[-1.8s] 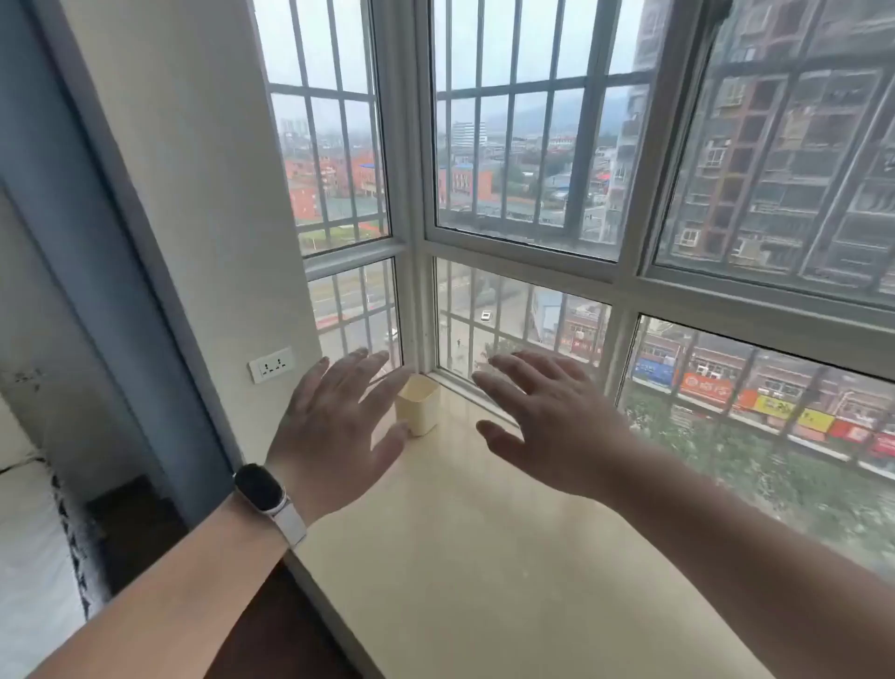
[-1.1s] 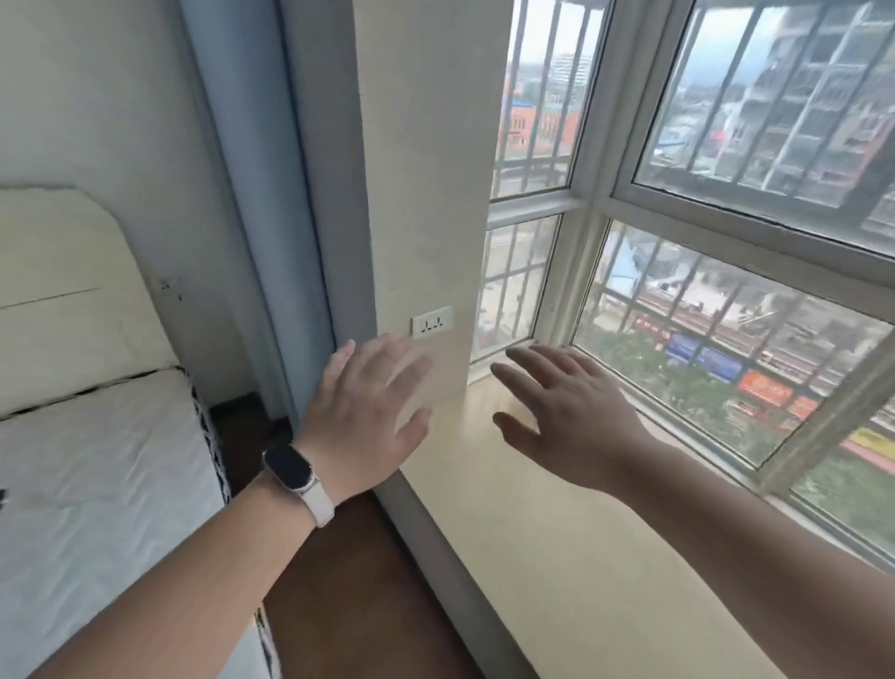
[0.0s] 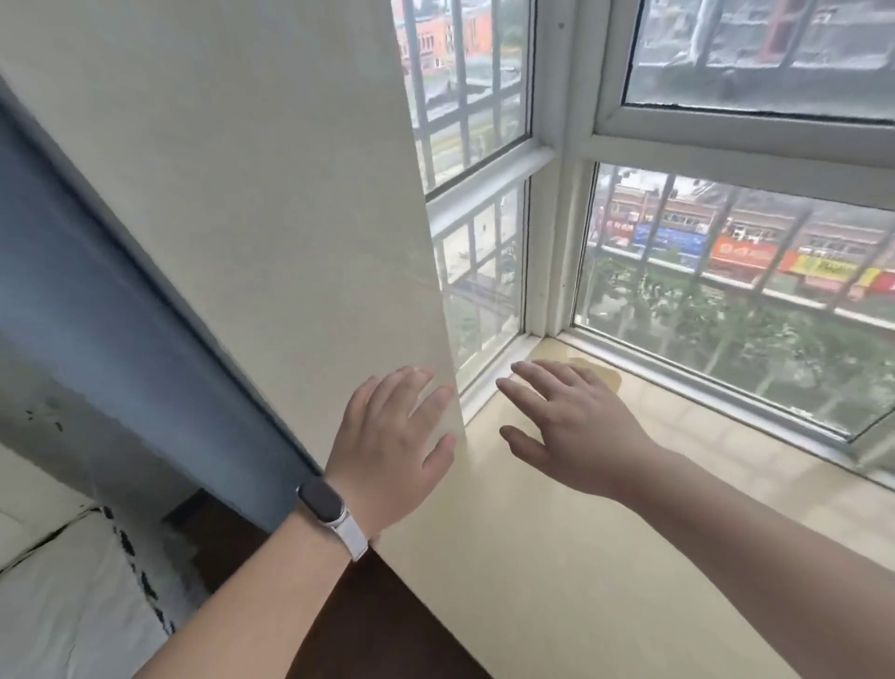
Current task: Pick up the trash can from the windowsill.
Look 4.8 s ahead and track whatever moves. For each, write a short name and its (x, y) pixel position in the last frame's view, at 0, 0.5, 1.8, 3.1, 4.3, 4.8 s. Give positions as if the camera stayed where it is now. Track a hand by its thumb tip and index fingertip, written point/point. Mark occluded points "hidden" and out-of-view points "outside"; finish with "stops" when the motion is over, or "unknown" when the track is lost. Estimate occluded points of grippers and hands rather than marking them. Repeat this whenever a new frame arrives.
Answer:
cream plastic trash can: (598, 375) (598, 375) (585, 383) (621, 369) hidden hidden
left hand: (443, 435)/(438, 401) (545, 384)/(546, 365) (584, 410)/(585, 406) (589, 379)/(589, 387) unknown
right hand: (508, 431)/(512, 392) (586, 381)/(595, 354) (609, 410)/(623, 403) (645, 447)/(687, 427) unknown

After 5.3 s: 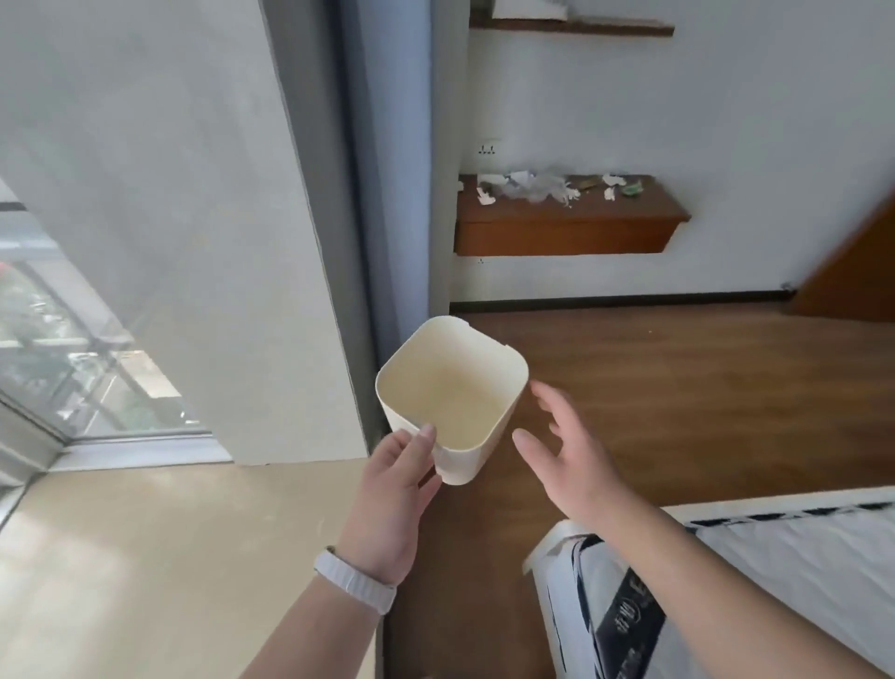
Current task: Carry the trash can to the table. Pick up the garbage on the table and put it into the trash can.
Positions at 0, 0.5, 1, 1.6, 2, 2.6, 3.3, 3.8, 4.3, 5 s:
cream plastic trash can: (452, 393) (506, 322) (544, 242) (615, 188) (622, 158) (655, 135) (737, 137) (730, 128) (702, 104) (653, 112)
left hand: (431, 427)/(441, 453) (495, 370)/(486, 359) (535, 269)/(522, 268) (607, 199)/(593, 211) (614, 164)/(606, 171) (647, 139)/(638, 153) (733, 144)/(719, 152) (725, 135)/(717, 138) (700, 109)/(690, 116) (658, 121)/(654, 121)
right hand: (517, 429)/(529, 377) (552, 365)/(568, 332) (582, 272)/(587, 259) (643, 216)/(651, 210) (647, 177)/(659, 181) (674, 157)/(693, 154) (769, 145)/(774, 147) (753, 137)/(759, 136) (719, 121)/(728, 113) (679, 117)/(666, 117)

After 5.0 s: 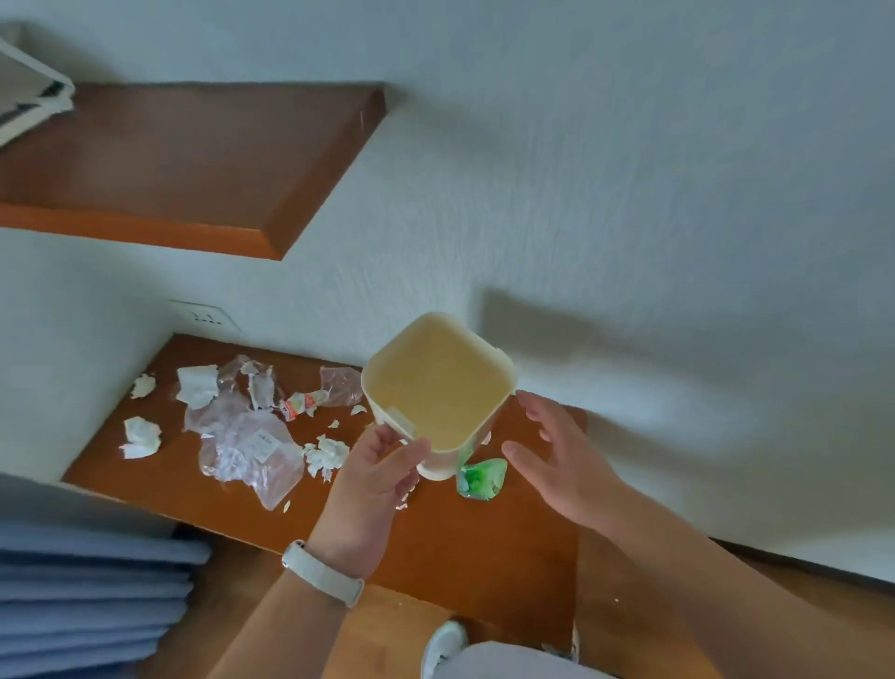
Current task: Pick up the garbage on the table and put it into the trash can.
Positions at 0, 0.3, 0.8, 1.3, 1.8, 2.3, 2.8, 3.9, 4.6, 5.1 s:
cream plastic trash can: (438, 389) (417, 434) (374, 517) (369, 538) (374, 503) (366, 496) (367, 485) (361, 513) (289, 585) (288, 583)
green wrapper: (481, 479) (481, 479) (474, 485) (473, 486) (428, 465) (219, 460) stops
large crumpled white tissue: (457, 424) (457, 424) (457, 424) (457, 424) (457, 424) (457, 424) (446, 425) (368, 477) hidden hidden
left hand: (424, 441)/(424, 428) (424, 486)/(415, 476) (392, 576)/(381, 570) (390, 595)/(374, 589) (393, 559)/(373, 544) (383, 555)/(364, 544) (387, 539)/(362, 534) (391, 560)/(371, 545) (295, 657)/(292, 628) (299, 655)/(287, 637)
right hand: (502, 442)/(516, 386) (490, 471)/(486, 422) (490, 510)/(477, 476) (490, 501)/(485, 489) (434, 487)/(414, 459) (418, 465)/(400, 427) (468, 444)/(453, 426) (396, 503)/(379, 487) (391, 519)/(382, 477) (406, 509)/(394, 492)

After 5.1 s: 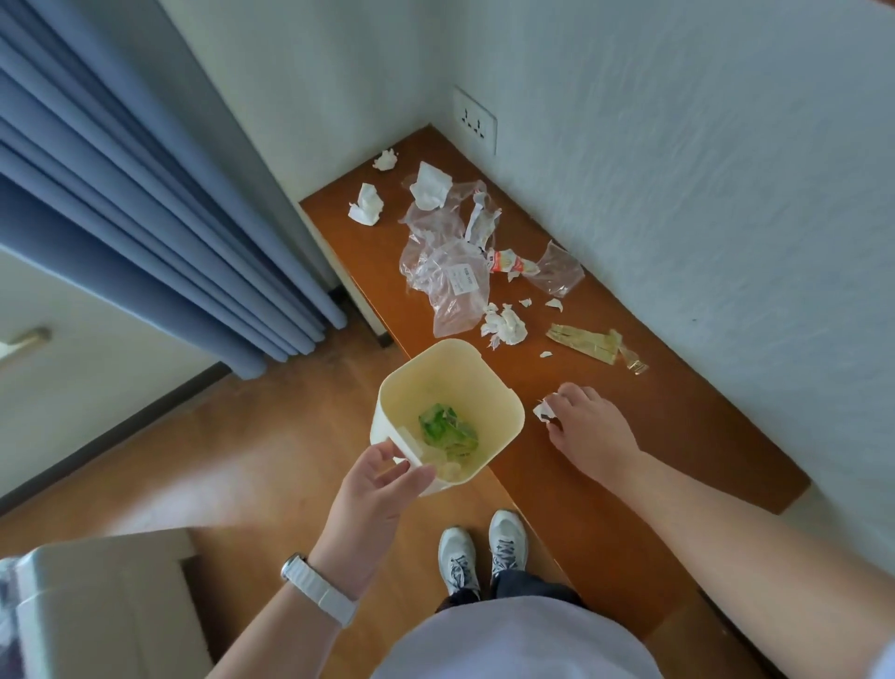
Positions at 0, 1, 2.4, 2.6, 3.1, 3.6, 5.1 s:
cream plastic trash can: (447, 414) (473, 391) (473, 294) (482, 297) (488, 288) (480, 282) (431, 295)
small crumpled white tissue: (543, 412) (494, 388) hidden hidden hidden hidden hidden
long yellow wrapper: (590, 343) (590, 343) (567, 335) (564, 335) (580, 298) (486, 256) (410, 331)
left hand: (434, 479)/(423, 452) (478, 453)/(455, 428) (433, 328)/(443, 320) (444, 329)/(450, 325) (451, 320)/(453, 313) (457, 318)/(458, 308) (397, 330)/(402, 324)
right hand: (553, 424)/(549, 402) (515, 394)/(504, 376) (576, 351)/(586, 330) (578, 352)/(584, 343) (592, 321)/(594, 311) (506, 277)/(508, 274) (539, 358)/(539, 355)

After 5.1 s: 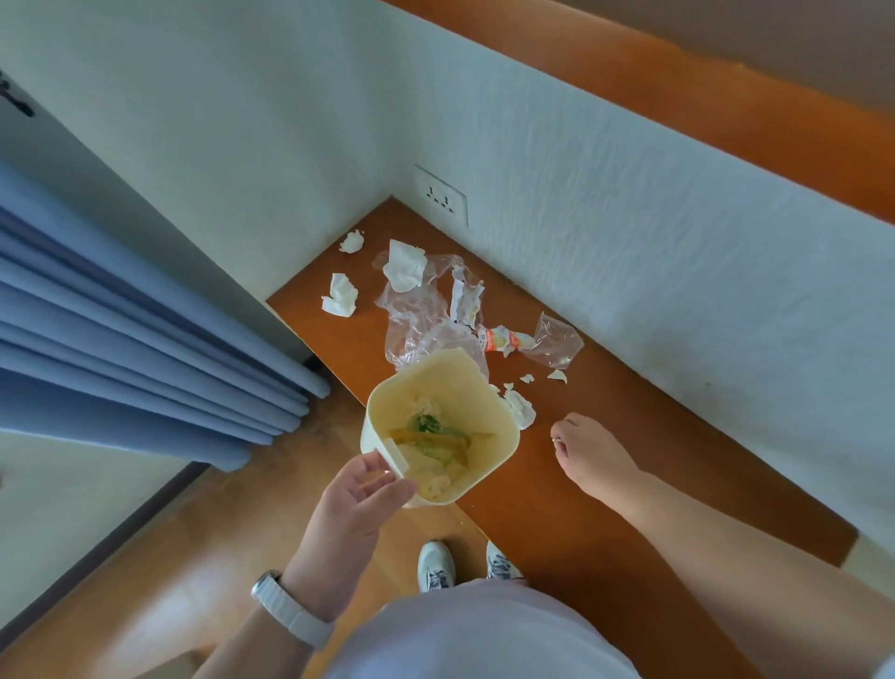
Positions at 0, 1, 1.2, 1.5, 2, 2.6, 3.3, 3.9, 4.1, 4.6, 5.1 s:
cream plastic trash can: (441, 427) (432, 432) (428, 431) (410, 433) (398, 438) (400, 432) (368, 441) (385, 405) (384, 402) (398, 403) (407, 415)
ragged white tissue wad: (519, 409) (519, 409) (519, 409) (519, 409) (508, 416) (499, 362) (413, 403) stops
tiny white paper scrap: (557, 441) (477, 404) hidden hidden hidden hidden hidden hidden hidden hidden hidden
small white paper scrap: hidden hidden hidden hidden (490, 391) (490, 391) (490, 391) (490, 391) (490, 395) (508, 395) (443, 386)
left hand: (413, 488)/(412, 461) (408, 488)/(408, 466) (403, 486)/(403, 464) (387, 493)/(385, 467) (382, 495)/(375, 477) (374, 489)/(376, 462) (341, 490)/(346, 467) (355, 459)/(355, 437) (354, 456)/(356, 435) (369, 453)/(371, 436) (387, 465)/(388, 447)
right hand: (555, 440)/(553, 435) (480, 412)/(478, 411) (478, 405)/(475, 387) (514, 408)/(512, 382) (513, 422)/(506, 405) (493, 382)/(491, 363) (429, 427)/(439, 395) (491, 401)/(493, 380) (489, 397)/(491, 384) (508, 394)/(505, 395) (451, 390)/(452, 389)

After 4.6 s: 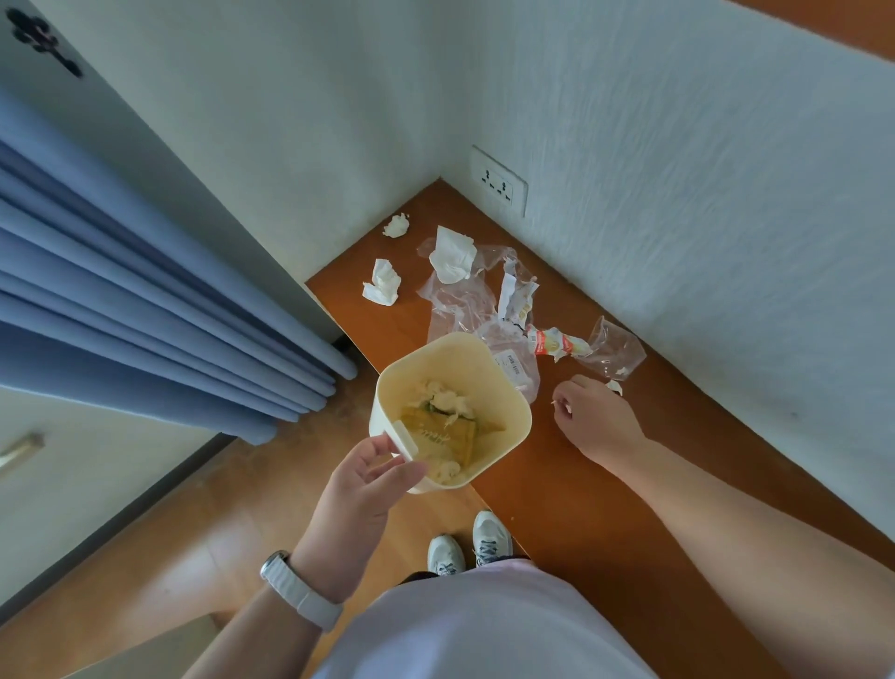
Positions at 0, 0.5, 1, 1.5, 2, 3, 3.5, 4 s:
cream plastic trash can: (452, 412) (460, 424) (458, 420) (462, 421) (472, 422) (455, 429) (467, 414) (474, 408)
small white paper scrap: (558, 403) (503, 398) hidden hidden hidden hidden hidden hidden
left hand: (421, 466)/(419, 443) (438, 479)/(436, 456) (431, 478)/(427, 451) (443, 476)/(430, 451) (455, 479)/(438, 455) (441, 477)/(434, 454) (437, 466)/(434, 444) (439, 461)/(439, 439)
right hand: (559, 403)/(555, 403) (512, 403)/(513, 402) (531, 394)/(529, 371) (570, 415)/(571, 392) (567, 409)/(564, 410) (472, 403)/(467, 377) (576, 394)/(570, 378) (575, 386)/(571, 385)

